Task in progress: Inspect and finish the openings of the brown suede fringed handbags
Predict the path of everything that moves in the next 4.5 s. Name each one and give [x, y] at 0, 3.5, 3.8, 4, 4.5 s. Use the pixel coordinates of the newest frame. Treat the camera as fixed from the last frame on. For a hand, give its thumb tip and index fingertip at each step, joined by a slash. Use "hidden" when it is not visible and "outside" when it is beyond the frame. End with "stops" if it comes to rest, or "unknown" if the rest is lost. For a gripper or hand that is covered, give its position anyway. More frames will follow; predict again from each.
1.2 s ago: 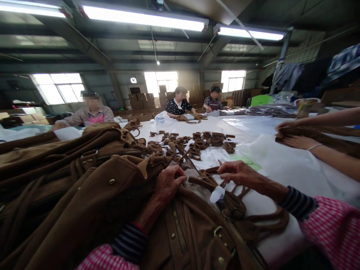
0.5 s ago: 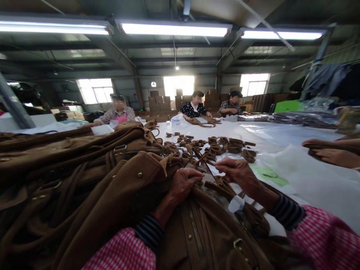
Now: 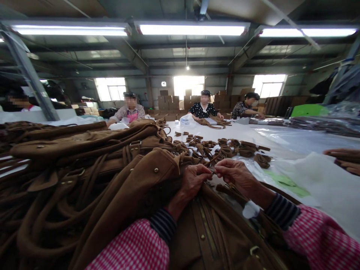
brown suede fringed handbag: [191, 224] hidden [185, 222] [184, 217] [195, 219]
small white paper tag: [251, 210] hidden [247, 211] [250, 207] [239, 210]

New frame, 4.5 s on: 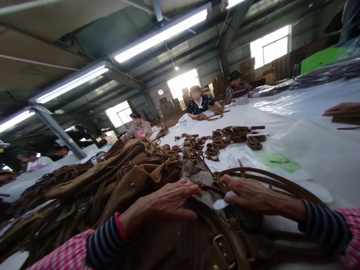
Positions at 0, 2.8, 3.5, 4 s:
brown suede fringed handbag: [172, 221] [174, 196] [170, 201] [170, 211]
left hand: [193, 211]/[203, 199] [187, 142]/[185, 143] [176, 158]/[178, 154] [196, 148]/[193, 149]
right hand: [230, 197]/[224, 188] [205, 155]/[203, 156] [208, 158]/[206, 159] [206, 159]/[204, 161]

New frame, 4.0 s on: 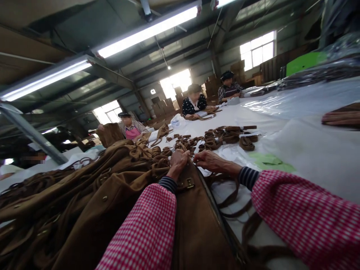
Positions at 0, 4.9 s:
brown suede fringed handbag: [157, 225] [70, 144]
left hand: [188, 150]/[184, 151] [58, 150]/[57, 145]

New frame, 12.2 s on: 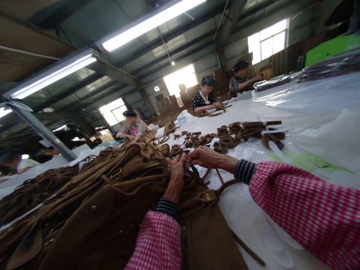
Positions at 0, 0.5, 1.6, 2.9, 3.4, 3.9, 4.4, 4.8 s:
brown suede fringed handbag: [149, 229] [149, 228] [149, 246] outside outside [191, 261] [189, 248] [173, 232]
left hand: [188, 153]/[186, 158] [182, 153]/[180, 160] [178, 154]/[177, 161] [163, 262]/[193, 231] [187, 216]/[194, 217] [205, 219]/[214, 217] [240, 208]/[230, 192] [208, 215]/[209, 229]
right hand: [194, 163]/[194, 166] [200, 167]/[192, 166] outside outside [248, 261]/outside [245, 219]/[239, 222] unknown

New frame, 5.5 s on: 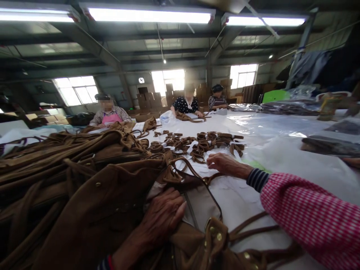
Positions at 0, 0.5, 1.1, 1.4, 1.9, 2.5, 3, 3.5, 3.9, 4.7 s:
brown suede fringed handbag: [141, 221] [142, 222] [149, 223] [147, 219] [147, 230] [142, 239] [145, 246] [146, 241] stops
left hand: [185, 203]/[181, 216] [186, 205]/[183, 207] [189, 193]/[192, 186] [192, 192]/[195, 183] [199, 188]/[199, 197] [195, 189]/[191, 197] [178, 197]/[181, 191] [179, 197]/[180, 194] [180, 197]/[181, 196] [179, 191]/[185, 189]
right hand: [210, 166]/[211, 169] [209, 166]/[209, 170] [217, 171]/[209, 172] [209, 173]/[210, 180] [229, 183]/[229, 187] [201, 189]/[200, 194] [199, 194]/[200, 198] [198, 195]/[201, 200] [200, 193]/[203, 200] [198, 198]/[205, 202]

